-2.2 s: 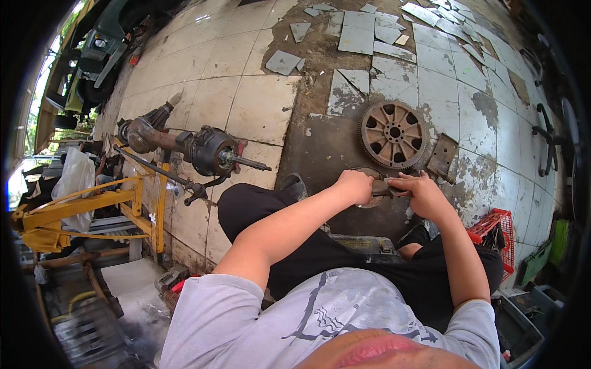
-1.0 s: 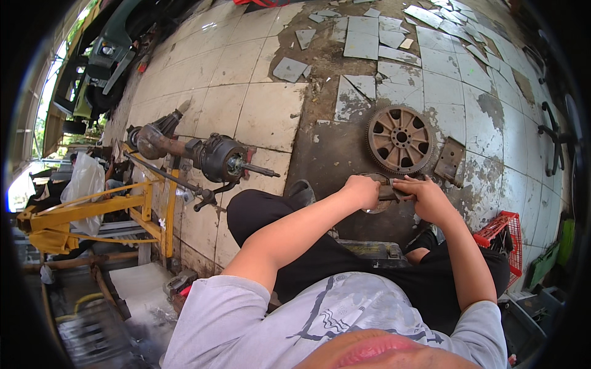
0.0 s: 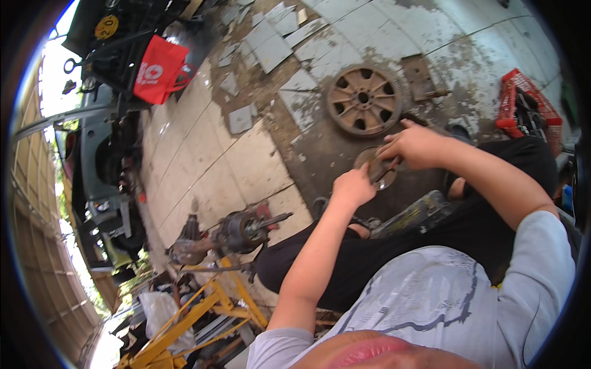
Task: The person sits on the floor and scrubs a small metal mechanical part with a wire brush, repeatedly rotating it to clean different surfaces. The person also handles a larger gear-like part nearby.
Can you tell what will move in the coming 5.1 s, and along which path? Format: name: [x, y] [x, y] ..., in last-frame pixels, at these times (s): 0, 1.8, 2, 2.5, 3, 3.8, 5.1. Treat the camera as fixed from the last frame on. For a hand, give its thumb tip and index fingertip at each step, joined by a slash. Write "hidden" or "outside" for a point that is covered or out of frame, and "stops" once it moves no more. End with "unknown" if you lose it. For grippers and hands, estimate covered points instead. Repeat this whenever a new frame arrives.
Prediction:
folded sandpaper piece: [388, 159] [381, 161] [395, 147] [394, 151] [387, 164] [385, 151] [394, 161]
small rusty metal part: [378, 170] [379, 166] [385, 161] stops
right hand: [408, 158]/[387, 156] [408, 153]/[381, 152] [413, 146]/[390, 143] [410, 152]/[387, 147] [409, 159]/[384, 157] [405, 151]/[378, 146] [416, 154]/[384, 152]

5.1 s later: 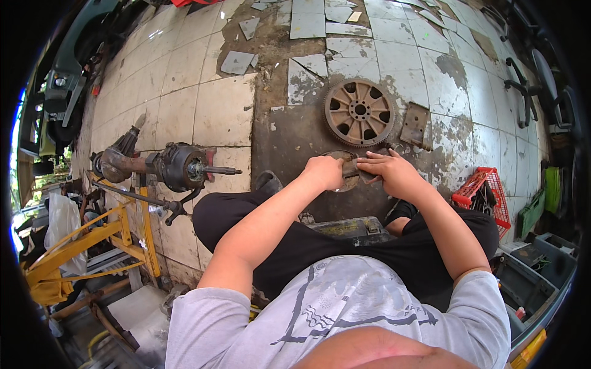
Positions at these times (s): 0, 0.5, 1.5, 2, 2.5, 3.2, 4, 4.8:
folded sandpaper piece: [366, 173] [368, 160] [363, 168] [367, 161] [368, 164] [373, 161] [363, 168] [362, 169]

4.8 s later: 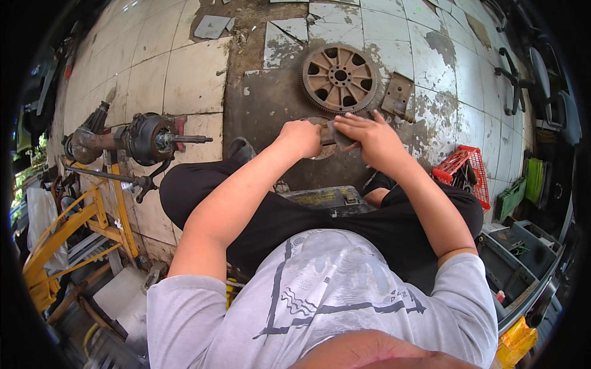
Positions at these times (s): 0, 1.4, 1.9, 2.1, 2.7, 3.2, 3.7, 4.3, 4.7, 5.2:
folded sandpaper piece: [342, 137] [352, 128] [348, 136] [346, 131] [350, 134] [354, 133] [344, 142] [350, 136] [351, 132] [344, 136]
right hand: [356, 143]/[336, 125] [369, 136]/[351, 118] [365, 140]/[347, 124] [370, 139]/[341, 119] [367, 139]/[344, 125] [371, 141]/[349, 123] [369, 151]/[342, 135] [372, 143]/[349, 127] [369, 140]/[349, 122] [364, 143]/[344, 126]

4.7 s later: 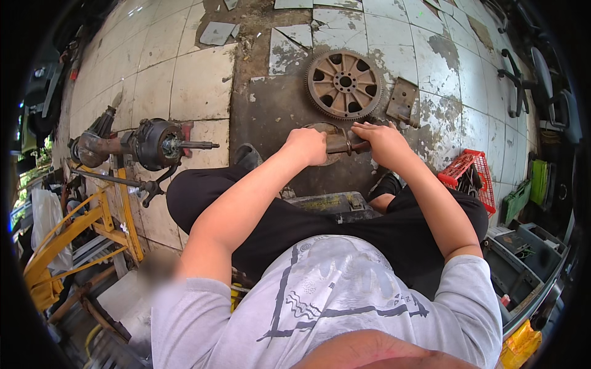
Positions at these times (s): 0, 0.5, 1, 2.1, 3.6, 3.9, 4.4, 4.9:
folded sandpaper piece: [356, 138] [350, 142] [344, 146] [352, 136] [348, 148] [348, 149] [352, 143] [359, 136]
right hand: [374, 146]/[355, 129] [369, 150]/[350, 132] [361, 149]/[341, 132] [369, 143]/[349, 125] [371, 156]/[346, 138] [370, 154]/[348, 135] [372, 150]/[350, 131] [370, 141]/[360, 126]

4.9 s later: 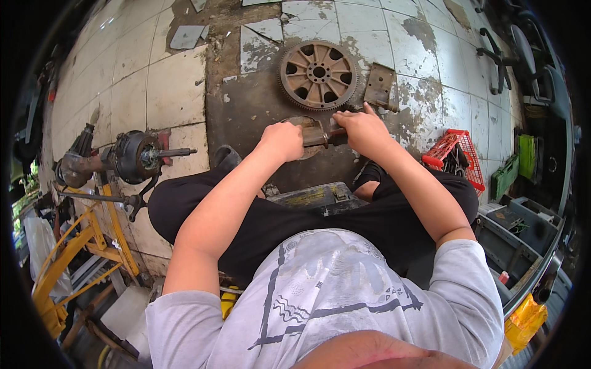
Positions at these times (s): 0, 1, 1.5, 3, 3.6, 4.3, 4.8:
folded sandpaper piece: [337, 126] [324, 142] [325, 133] [328, 135] [335, 134] [326, 130] [334, 128]
right hand: [348, 131]/[337, 116] [341, 142]/[326, 127] [350, 138]/[325, 118] [350, 140]/[329, 125] [354, 141]/[331, 124] [346, 141]/[325, 127] [353, 138]/[330, 123]

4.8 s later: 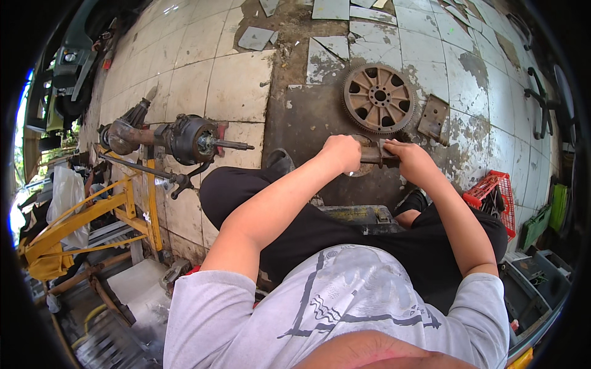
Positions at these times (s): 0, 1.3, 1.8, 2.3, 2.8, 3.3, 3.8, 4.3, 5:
folded sandpaper piece: [388, 150] [380, 155] [376, 156] [386, 145] [371, 152] [375, 154] [381, 151] [384, 151] [377, 151]
right hand: [404, 163]/[384, 145] [400, 163]/[383, 145] [402, 164]/[380, 146] [406, 158]/[392, 141] [392, 170]/[374, 158] [389, 168]/[380, 156] [391, 162]/[380, 144] stops

